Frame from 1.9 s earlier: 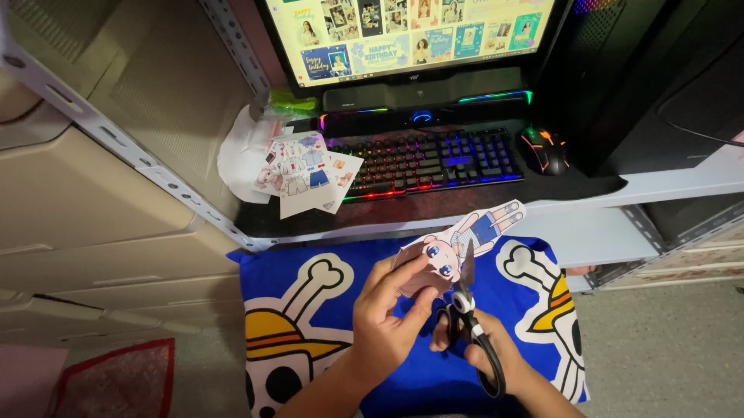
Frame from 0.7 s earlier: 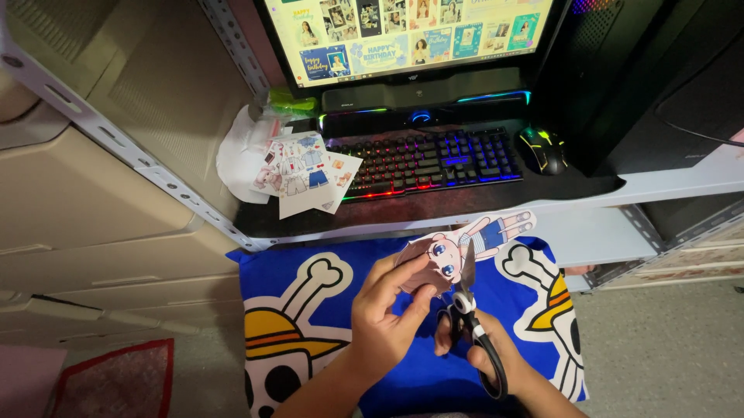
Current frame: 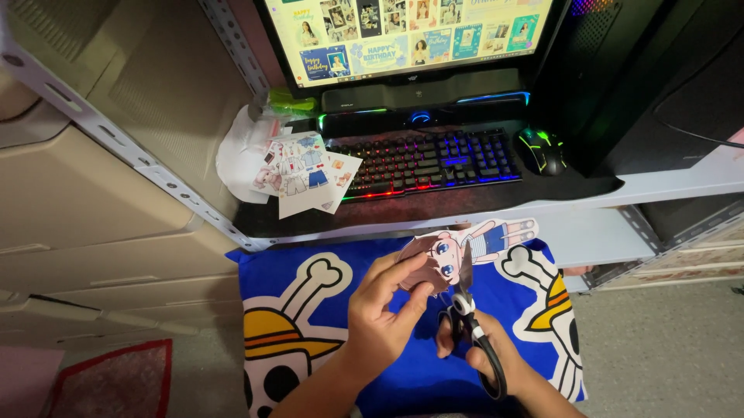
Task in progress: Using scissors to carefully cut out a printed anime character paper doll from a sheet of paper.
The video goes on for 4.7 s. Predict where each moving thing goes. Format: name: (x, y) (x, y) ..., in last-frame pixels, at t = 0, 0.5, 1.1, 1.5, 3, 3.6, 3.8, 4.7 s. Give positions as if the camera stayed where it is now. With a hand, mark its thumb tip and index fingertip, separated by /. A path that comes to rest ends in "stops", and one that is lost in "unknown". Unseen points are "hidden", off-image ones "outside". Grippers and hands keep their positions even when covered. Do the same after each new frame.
black and white scissors: (467, 315) (468, 315) (468, 315) (469, 315) (476, 314) stops
left hand: (426, 284)/(421, 257) (429, 286)/(424, 258) (430, 288)/(423, 259) (430, 289)/(423, 259) (444, 304)/(433, 273) (444, 305)/(437, 282) (447, 309)/(443, 284) (442, 303)/(442, 276)
right hand: (474, 355)/(442, 334) (476, 357)/(442, 334) (477, 357)/(444, 334) (475, 354)/(444, 335) (489, 352)/(452, 346) (496, 359)/(447, 347) (498, 361)/(445, 339) (497, 358)/(450, 340)

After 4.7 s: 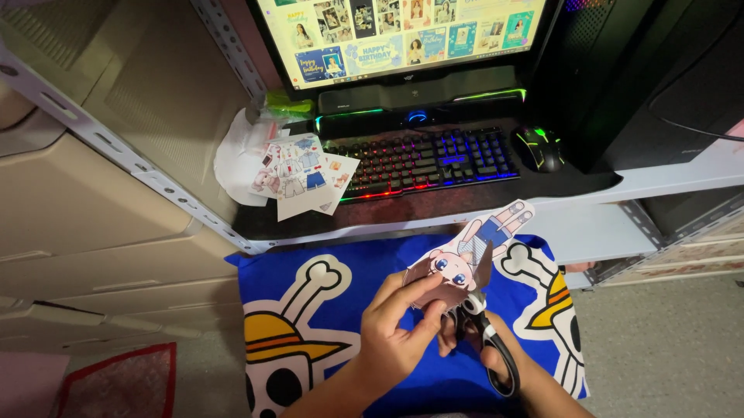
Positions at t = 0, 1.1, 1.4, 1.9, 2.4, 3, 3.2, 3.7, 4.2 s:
right hand: (493, 357)/(448, 339) (484, 349)/(448, 343) stops

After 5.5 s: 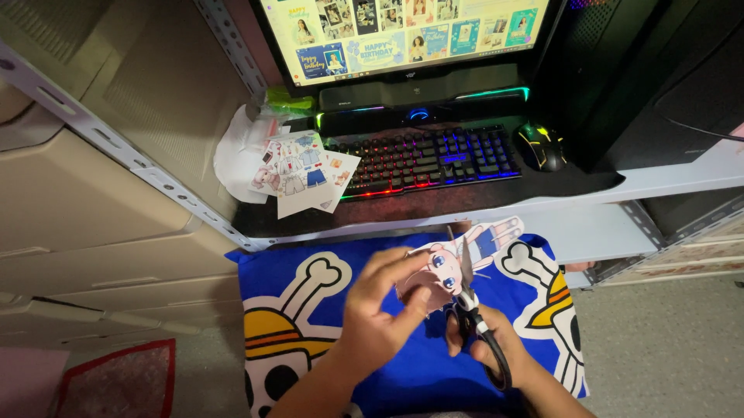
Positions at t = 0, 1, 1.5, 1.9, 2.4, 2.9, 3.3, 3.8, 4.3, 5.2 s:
anime character paper doll: (455, 261) (447, 277) (443, 280) (442, 287) (449, 293) (450, 290) (432, 291) stops
black and white scissors: (471, 312) (475, 323) (480, 333) (482, 341) (478, 346) (465, 330) (458, 332) (456, 328) stops
left hand: (423, 288)/(421, 258) (430, 283)/(424, 262) (434, 280)/(411, 259) (433, 281)/(405, 243) (437, 285)/(426, 265) (441, 288)/(426, 267) (427, 281)/(419, 280) (432, 281)/(424, 283) stops
right hand: (477, 349)/(452, 334) (483, 349)/(445, 351) (485, 350)/(450, 359) (479, 357)/(445, 354) (468, 363)/(439, 350) (469, 355)/(448, 356) (461, 356)/(445, 363) (454, 356)/(439, 355) (452, 355)/(441, 359) (445, 357)/(441, 365)

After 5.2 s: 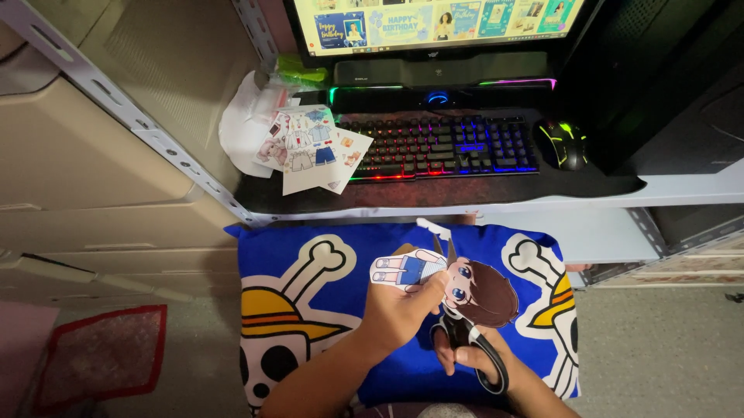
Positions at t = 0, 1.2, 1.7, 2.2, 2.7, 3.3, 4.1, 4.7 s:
anime character paper doll: (446, 282) (446, 284) (448, 283) (456, 295) stops
left hand: (444, 274)/(435, 279) (444, 274)/(436, 283) (446, 275)/(440, 277) (454, 282)/(441, 299) (454, 280)/(444, 291) (455, 277)/(449, 293) (451, 279)/(435, 300) (449, 279)/(442, 294)
right hand: (452, 352)/(446, 358) (445, 352)/(436, 357) (446, 350)/(439, 357) (450, 351)/(440, 333) (455, 348)/(442, 333) (456, 349)/(442, 320) (452, 346)/(441, 323) (450, 343)/(441, 331)

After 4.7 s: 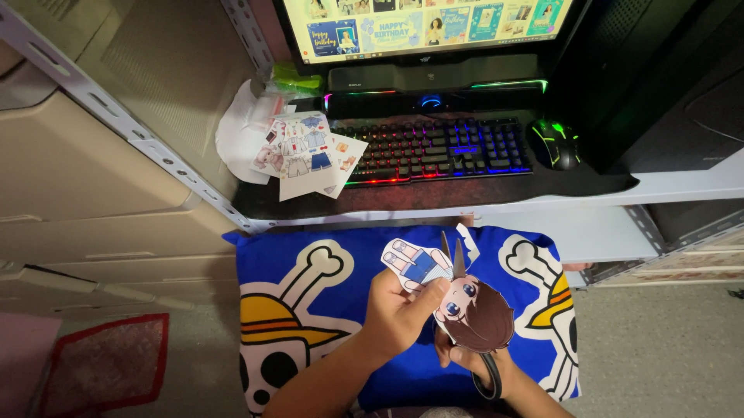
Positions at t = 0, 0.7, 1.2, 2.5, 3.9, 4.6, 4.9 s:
anime character paper doll: (449, 294) (451, 295) (451, 295) (429, 254) (445, 273) stops
black and white scissors: (465, 331) (467, 329) (467, 329) (473, 315) stops
left hand: (442, 281)/(435, 296) (446, 283)/(436, 297) (445, 283)/(446, 281) (422, 268)/(419, 230) (415, 274)/(433, 255) stops
right hand: (445, 345)/(436, 333) (443, 345)/(436, 343) (443, 343)/(437, 350) (456, 346)/(454, 344) (483, 355)/(461, 357) (480, 352)/(454, 350) (482, 353)/(454, 351)

